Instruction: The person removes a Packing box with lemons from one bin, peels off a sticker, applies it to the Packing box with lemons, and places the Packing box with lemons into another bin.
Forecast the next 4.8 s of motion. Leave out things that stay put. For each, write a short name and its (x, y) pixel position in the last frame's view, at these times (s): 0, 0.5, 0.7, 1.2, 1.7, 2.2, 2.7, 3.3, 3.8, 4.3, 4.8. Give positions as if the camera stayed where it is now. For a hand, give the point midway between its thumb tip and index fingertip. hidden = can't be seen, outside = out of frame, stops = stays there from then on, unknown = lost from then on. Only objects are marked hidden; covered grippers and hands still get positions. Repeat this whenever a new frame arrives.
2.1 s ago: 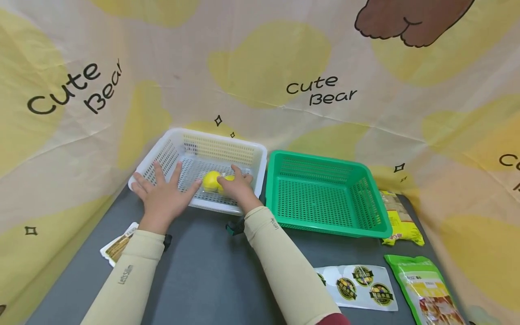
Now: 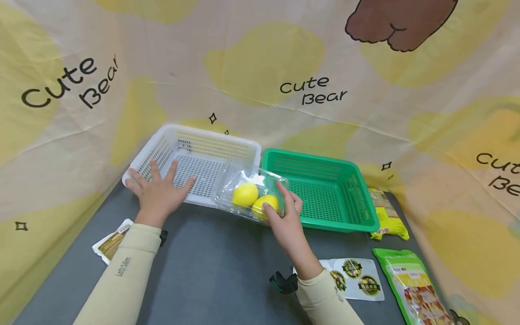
clear plastic box with lemons: (250, 193) (251, 214) (250, 225) (246, 247) (245, 251) (242, 250) (243, 248) (251, 249) stops
right hand: (268, 192) (271, 214) (271, 224) (265, 247) (261, 252) (256, 250) (256, 248) (301, 246) (338, 275) stops

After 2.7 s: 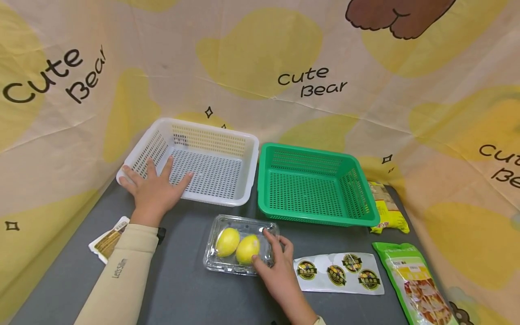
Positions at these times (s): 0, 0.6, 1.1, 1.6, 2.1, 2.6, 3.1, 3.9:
left hand: (177, 165) (177, 165) (177, 164) (276, 229) (327, 311) (319, 309) stops
right hand: (255, 244) (300, 241) (338, 269) (338, 271) (339, 271) (339, 272) (339, 273) (351, 270)

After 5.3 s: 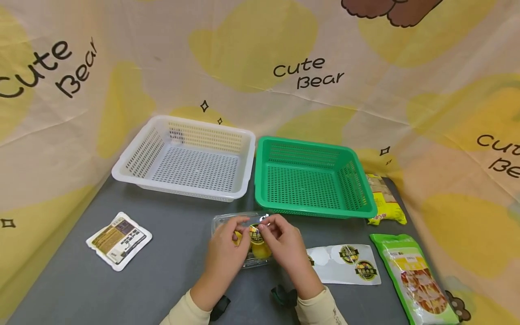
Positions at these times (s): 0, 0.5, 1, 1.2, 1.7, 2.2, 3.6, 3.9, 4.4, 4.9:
right hand: (258, 227) (253, 226) (255, 223) (258, 221) (258, 220) (259, 225) (272, 240) (293, 230) (351, 191) (358, 174)

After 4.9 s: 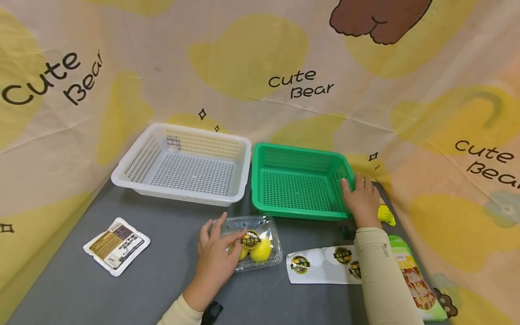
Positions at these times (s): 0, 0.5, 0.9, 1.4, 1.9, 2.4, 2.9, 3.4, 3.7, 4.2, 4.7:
clear plastic box with lemons: (247, 243) (247, 243) (247, 242) (250, 242) (254, 245) (269, 240) (292, 191) (300, 177) (298, 186) stops
round black and gold sticker: (250, 240) (250, 240) (251, 239) (254, 240) (261, 245) (276, 241) (298, 190) (306, 175) (302, 183) (298, 179) (298, 179)
left hand: (239, 237) (234, 229) (232, 228) (237, 228) (243, 232) (257, 226) (282, 175) (292, 161) (290, 170) (286, 166) (291, 163)

